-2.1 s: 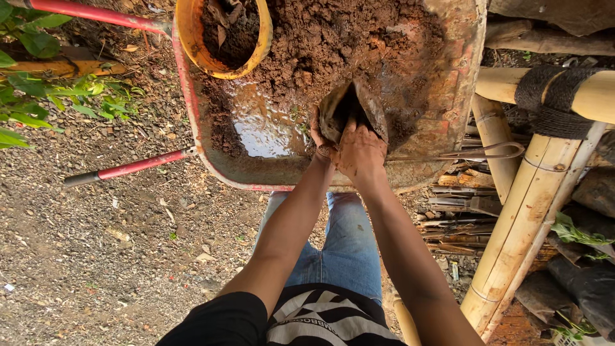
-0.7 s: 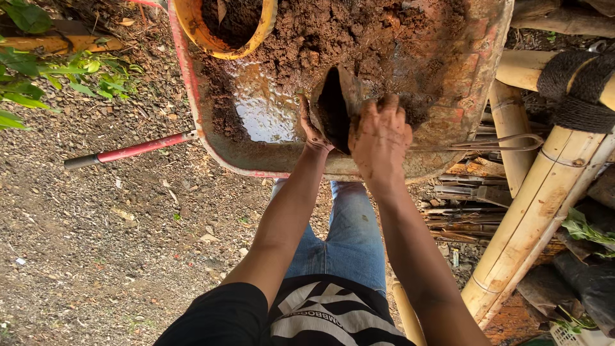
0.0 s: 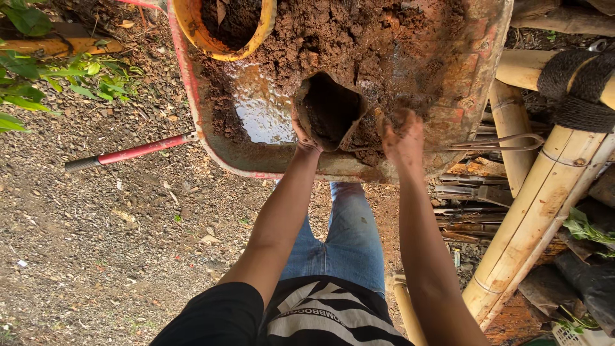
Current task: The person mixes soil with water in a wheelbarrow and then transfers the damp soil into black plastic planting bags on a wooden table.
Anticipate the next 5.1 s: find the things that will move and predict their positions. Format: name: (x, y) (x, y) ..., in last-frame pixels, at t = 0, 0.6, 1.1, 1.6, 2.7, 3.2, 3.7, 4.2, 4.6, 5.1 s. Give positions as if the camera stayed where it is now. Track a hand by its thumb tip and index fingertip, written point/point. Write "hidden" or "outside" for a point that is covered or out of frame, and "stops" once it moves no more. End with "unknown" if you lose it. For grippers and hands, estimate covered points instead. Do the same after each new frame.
black plastic planting bag: (329, 111) (318, 116) (337, 123) (330, 124) (314, 137) (296, 134) (302, 120) (334, 98) (339, 114) (341, 118)
muddy hand trowel: (377, 104) (372, 97) (387, 91) (380, 53) (352, 89) (337, 71) (369, 103) (488, 155) (434, 138) (413, 150)
left hand: (290, 96)/(318, 83) (289, 105)/(311, 92) (301, 105)/(330, 97) (299, 113)/(322, 103) (283, 124)/(306, 115) (264, 132)/(287, 118) (263, 108)/(295, 95) (286, 80)/(330, 74) (301, 85)/(344, 87) (305, 87)/(346, 88)
right hand: (388, 125)/(392, 114) (372, 119)/(385, 122) (386, 118)/(404, 118) (378, 89)/(386, 91) (358, 108)/(356, 111) (338, 85)/(342, 84) (388, 148)/(398, 135) (493, 196)/(511, 195) (454, 170)/(470, 158) (461, 162)/(460, 150)

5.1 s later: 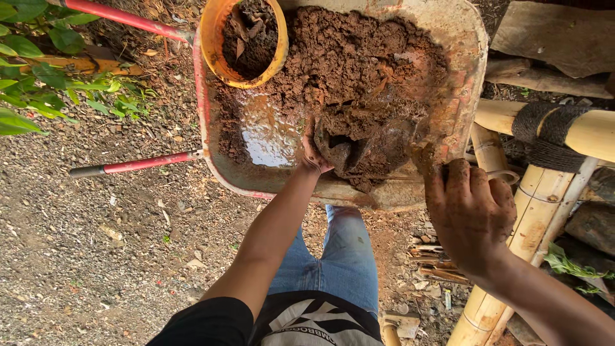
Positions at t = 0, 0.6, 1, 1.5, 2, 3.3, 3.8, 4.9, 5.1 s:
black plastic planting bag: (340, 142) (342, 122) (344, 121) (336, 125) (339, 136) stops
muddy hand trowel: (399, 135) (398, 102) (411, 109) (382, 117) stops
left hand: (310, 112)/(345, 117) (306, 105)/(344, 99) (306, 111)/(340, 103) (298, 116)/(332, 109) (308, 122)/(341, 118) (306, 120)/(333, 116) (300, 116)/(332, 111) (302, 120)/(331, 119) (305, 120)/(327, 118)
right hand: (442, 174)/(440, 164) (450, 155)/(458, 135) (422, 150)/(431, 145) (359, 157)/(370, 135) (342, 147)/(337, 127) (339, 163)/(327, 147) (344, 162)/(327, 147) (332, 156)/(350, 129) (340, 161)/(328, 152)

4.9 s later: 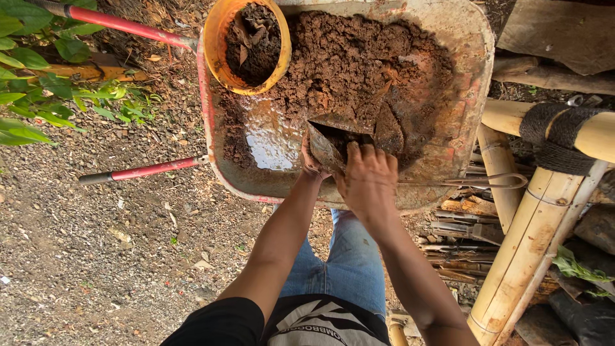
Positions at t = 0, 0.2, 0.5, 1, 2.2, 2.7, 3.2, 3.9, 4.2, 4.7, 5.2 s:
black plastic planting bag: (339, 141) (340, 143) (342, 143) (342, 138) (345, 136) (348, 141) (341, 143) (333, 144) (339, 141) (336, 157) (341, 166)
left hand: (307, 128)/(336, 126) (310, 128)/(332, 126) (307, 130)/(331, 121) (312, 136)/(328, 124) (312, 123)/(335, 115) (319, 142)/(346, 120) (310, 138)/(330, 121) (306, 126)/(327, 114) (307, 129)/(330, 119) (312, 132)/(338, 126) (318, 137)/(345, 140)
right hand: (338, 168)/(355, 140) (345, 171)/(334, 162) (327, 192)/(323, 171) (333, 158)/(327, 131) (344, 170)/(348, 147) (339, 166)/(362, 127) (328, 174)/(352, 135) (349, 190)/(348, 176) (326, 177)/(341, 161) (350, 159)/(350, 135) (365, 161)/(352, 147)

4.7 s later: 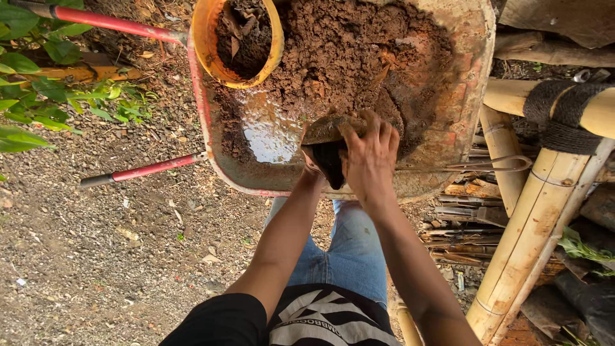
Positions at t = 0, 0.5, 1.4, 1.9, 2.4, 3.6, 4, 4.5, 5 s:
black plastic planting bag: (333, 149) (339, 158) (327, 152) (349, 166) (370, 202) (421, 330) outside outside outside
muddy hand trowel: (389, 108) (389, 108) (393, 125) (396, 129) (417, 177) outside outside outside outside
left hand: (309, 124)/(335, 116) (315, 129)/(342, 130) (295, 129)/(319, 122) (316, 151)/(334, 136) (328, 179)/(355, 164) (431, 313)/(445, 317) outside outside outside
right hand: (347, 151)/(346, 126) (362, 152)/(348, 139) (391, 160)/(406, 137) (376, 160)/(398, 153) (384, 195)/(389, 181) outside/(424, 345) outside outside outside

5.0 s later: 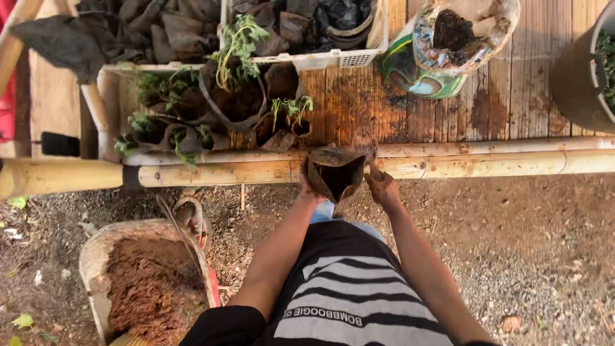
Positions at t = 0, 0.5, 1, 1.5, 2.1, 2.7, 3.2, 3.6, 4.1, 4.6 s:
black plastic planting bag: (335, 173) (342, 138) (343, 130) (342, 120) (343, 122) (342, 114) (341, 116) (342, 117) (342, 113) (344, 109)
muddy hand trowel: (365, 144) (371, 122) (374, 100) (379, 133) stops
left hand: (305, 155)/(331, 152) (314, 116)/(337, 117) (316, 108)/(332, 114) (317, 114)/(332, 118) (342, 123)/(322, 123) (334, 122)/(317, 120) (343, 129)/(334, 120) (339, 144)/(336, 133) (345, 138)/(336, 126) (353, 134)/(349, 129)
right hand: (366, 173)/(370, 178) (372, 144)/(376, 148) (374, 104)/(382, 115) (367, 100)/(363, 91) (361, 113)/(367, 103) (365, 112)/(369, 97) (350, 97)/(347, 92) (359, 95)/(349, 96) (356, 105)/(358, 90) (371, 103)/(369, 92)

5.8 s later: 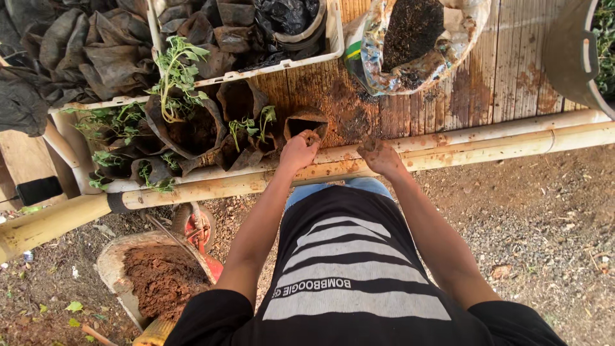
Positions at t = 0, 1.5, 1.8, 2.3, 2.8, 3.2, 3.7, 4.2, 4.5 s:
muddy hand trowel: (358, 127) (420, 25) (416, 18) (390, 52) (392, 38) (401, 46) (430, 38) (446, 32) (467, 40)
plastic sack of dark compost: (418, 43) (422, 25) (417, 27) (407, 48) (409, 50) (406, 55) (413, 36) (420, 33) (419, 37)
left hand: (317, 144)/(316, 136) (383, 5)/(395, 6) (369, 4)/(377, 16) (370, 9)/(379, 20) (365, 14)/(369, 41) (357, 6)/(356, 39) (351, 29)/(351, 33) (375, 30)/(371, 21) (385, 43)/(362, 38)
right hand: (372, 137)/(367, 137) (443, 36)/(444, 25) (455, 21)/(454, 28) (418, 65)/(413, 59) (418, 40)/(420, 42) (427, 65)/(425, 62) (452, 43)/(465, 25) (483, 43)/(501, 26) (500, 61)/(516, 39)

